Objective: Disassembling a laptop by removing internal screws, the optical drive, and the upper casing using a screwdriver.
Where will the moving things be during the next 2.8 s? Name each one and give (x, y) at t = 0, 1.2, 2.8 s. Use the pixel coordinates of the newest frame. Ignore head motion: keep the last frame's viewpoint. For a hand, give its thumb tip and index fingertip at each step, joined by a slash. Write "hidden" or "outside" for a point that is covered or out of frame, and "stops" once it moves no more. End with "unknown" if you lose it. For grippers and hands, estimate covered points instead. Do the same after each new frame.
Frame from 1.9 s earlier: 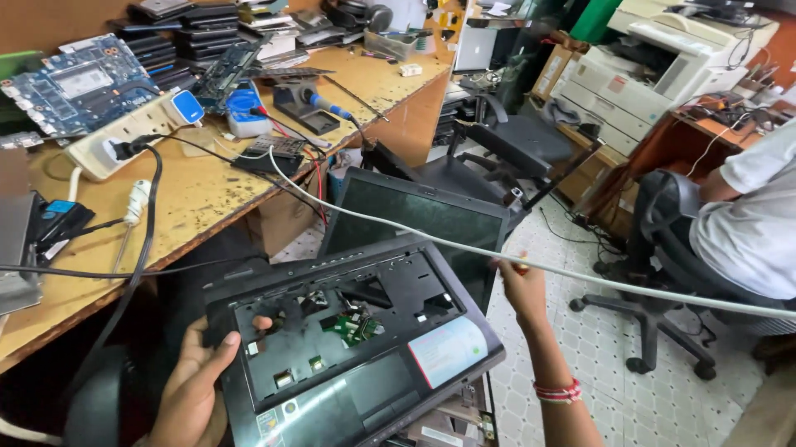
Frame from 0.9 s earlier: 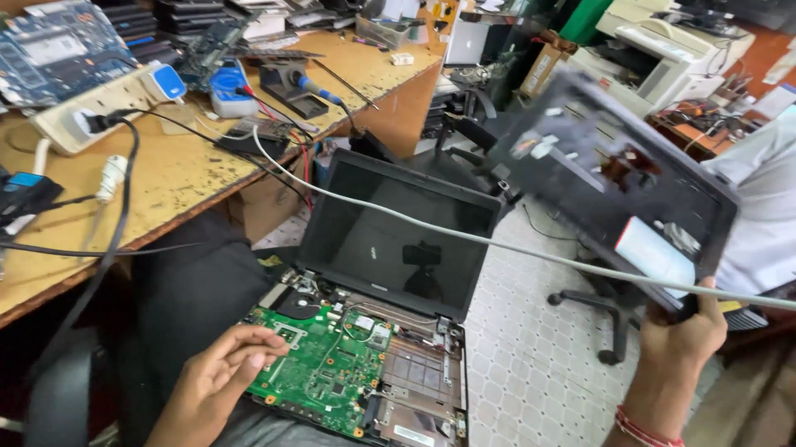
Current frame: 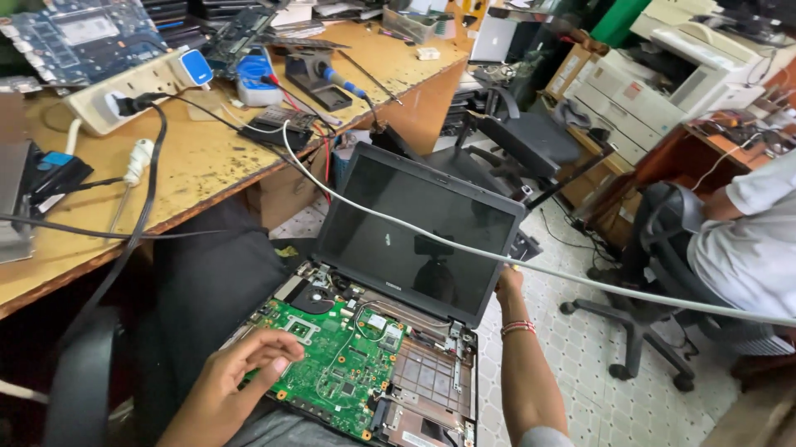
left hand: (287, 358)/(302, 353) (284, 379)/(294, 367) (297, 384)/(306, 376)
right hand: (508, 261)/(510, 262) (534, 192)/(525, 186) (300, 42)/(324, 61)

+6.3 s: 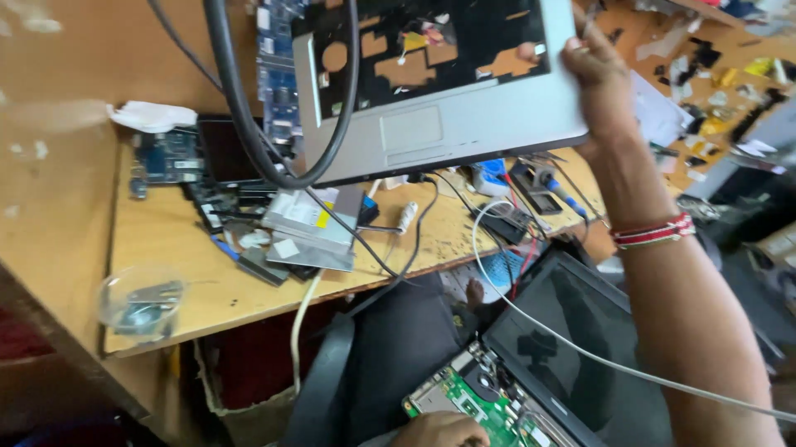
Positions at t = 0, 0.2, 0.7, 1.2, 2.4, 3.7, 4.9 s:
silver laptop upper casing: (435, 81) (537, 96) (685, 302) outside outside outside (548, 435)
open Toshiba laptop: (547, 391) (547, 391) (547, 391) (547, 391) (547, 391) (547, 391) (596, 386)
small yellow screwdriver: hidden hidden hidden hidden outside outside (740, 443)
left hand: (481, 446)/(481, 440) (477, 445)/(482, 440) outside/(492, 442) outside/(497, 440) (461, 375)/(448, 354) (464, 365)/(453, 358) (510, 355)/(507, 331)
right hand: (575, 40)/(568, 5) (715, 64)/(725, 64) unknown

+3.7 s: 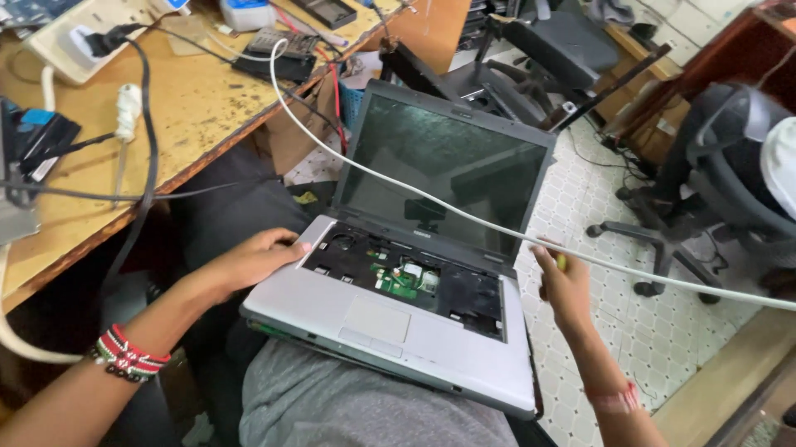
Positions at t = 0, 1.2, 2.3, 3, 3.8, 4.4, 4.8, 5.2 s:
silver laptop upper casing: (392, 302) (413, 261) (410, 258) (424, 242) (419, 247) (418, 257) (409, 260) (408, 261)
open Toshiba laptop: (420, 242) (441, 196) (440, 194) (447, 192) (438, 194) stops
small yellow screwdriver: (561, 261) (562, 180) hidden (539, 325) hidden hidden hidden hidden
left hand: (301, 250)/(299, 245) (348, 213)/(342, 190) (335, 210)/(336, 186) (328, 195)/(344, 183) (315, 191)/(341, 184) (345, 180)/(346, 179) (376, 165)/(365, 168) (381, 173)/(358, 169)
right hand: (529, 239)/(527, 236) (543, 172)/(548, 157) (497, 353)/(488, 311) (528, 319)/(516, 291) (520, 332)/(512, 300) (511, 350)/(501, 314) (560, 251)/(556, 248) (506, 211)/(504, 222)

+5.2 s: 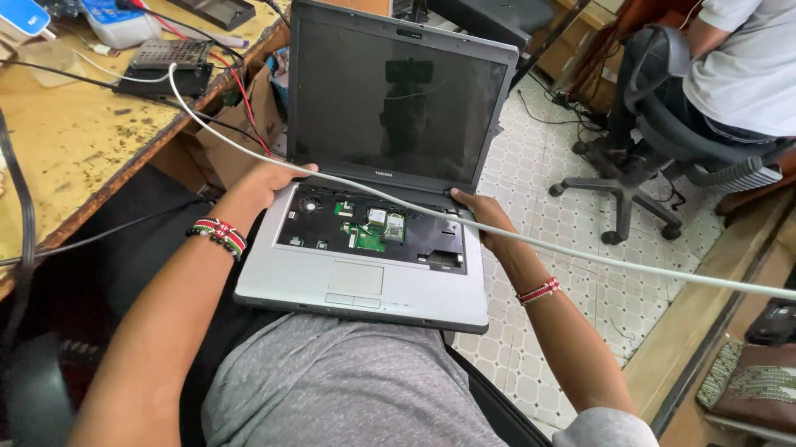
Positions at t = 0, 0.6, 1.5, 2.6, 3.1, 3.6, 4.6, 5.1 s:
small yellow screwdriver: hidden hidden hidden (502, 263) (506, 269) (511, 274) (492, 324) (495, 325)
left hand: (320, 171)/(298, 170) (316, 171)/(296, 169) (291, 184)/(288, 199) (280, 228)/(285, 238) (281, 228)/(287, 234) (282, 229)/(289, 231) (283, 272)/(275, 264) (383, 328)/(402, 296)
right hand: (449, 191)/(452, 201) (453, 197)/(452, 199) (455, 199)/(451, 208) (480, 256)/(480, 275) (486, 253)/(482, 275) (485, 257)/(482, 266) (464, 301)/(466, 313) (457, 313)/(463, 324)

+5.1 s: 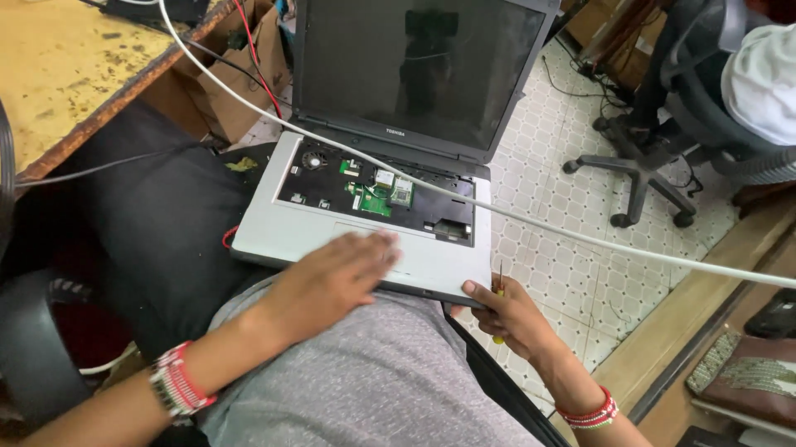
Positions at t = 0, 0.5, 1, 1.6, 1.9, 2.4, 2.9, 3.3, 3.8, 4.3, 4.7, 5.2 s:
silver laptop upper casing: (367, 223) (364, 225) (366, 219) (359, 223) (357, 228) (346, 227) (354, 227) (350, 228) (369, 224) (371, 220) (374, 227) (379, 195)
open Toshiba laptop: (392, 145) (391, 152) (395, 148) (381, 150) (380, 157) (368, 155) (371, 157) (369, 157) (387, 152) (397, 148) (404, 140) (397, 88)
small yellow screwdriver: (500, 300) (499, 295) (494, 335) (457, 337) (412, 330) (407, 328) (425, 311) (428, 311) (466, 251) (496, 202) (517, 170) (560, 118)
left hand: (382, 294)/(404, 263) (396, 294)/(415, 276) (400, 289)/(407, 265) (313, 277)/(323, 264) (345, 284)/(347, 275) (279, 271)/(257, 258) (253, 229)/(256, 268) (212, 226)/(271, 246) (246, 226)/(248, 242) (288, 138)/(292, 155) (294, 128)/(300, 141) (297, 95)/(277, 64)
right hand: (460, 285)/(466, 297) (454, 286)/(464, 296) (463, 310)/(473, 290) (417, 309)/(430, 290) (396, 292)/(381, 275) (388, 306)/(380, 281) (393, 293)/(387, 276) (396, 293)/(388, 281) (461, 229)/(473, 220) (481, 181)/(475, 186) (485, 160)/(486, 166) (509, 102)/(520, 98)

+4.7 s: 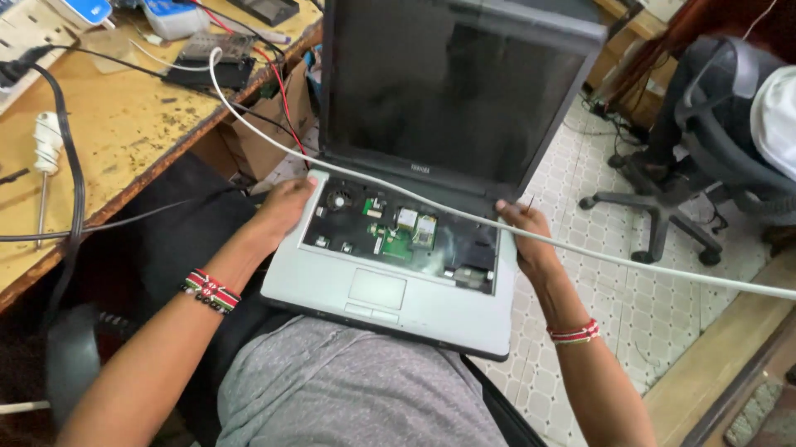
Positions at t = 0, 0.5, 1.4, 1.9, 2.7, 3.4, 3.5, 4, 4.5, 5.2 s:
silver laptop upper casing: (388, 264) (392, 238) (365, 255) (367, 260) (367, 260) (370, 259) (374, 256) (378, 249) (381, 257) (371, 267)
open Toshiba laptop: (417, 183) (409, 141) (393, 183) (393, 174) (392, 171) (402, 175) (408, 171) (409, 157) (414, 161) (389, 196)
small yellow screwdriver: (526, 211) (564, 166) hidden hidden hidden (539, 188) (540, 189) (538, 187) hidden hidden
left hand: (315, 172)/(320, 183) (319, 151)/(302, 124) (329, 168)/(195, 98) (328, 180)/(212, 123) (261, 161)/(267, 146) (263, 216)/(274, 199) (268, 221)/(269, 197) (266, 244)/(260, 218) (251, 250)/(262, 225) (276, 228)/(250, 184)
right hand: (495, 201)/(496, 206) (514, 151)/(526, 147) (471, 183)/(507, 161) (467, 187)/(510, 160) (471, 191)/(516, 164) (516, 174)/(513, 170) (519, 174)/(517, 164) (518, 170)/(515, 160) (513, 168)/(503, 168) (506, 167)/(505, 172)

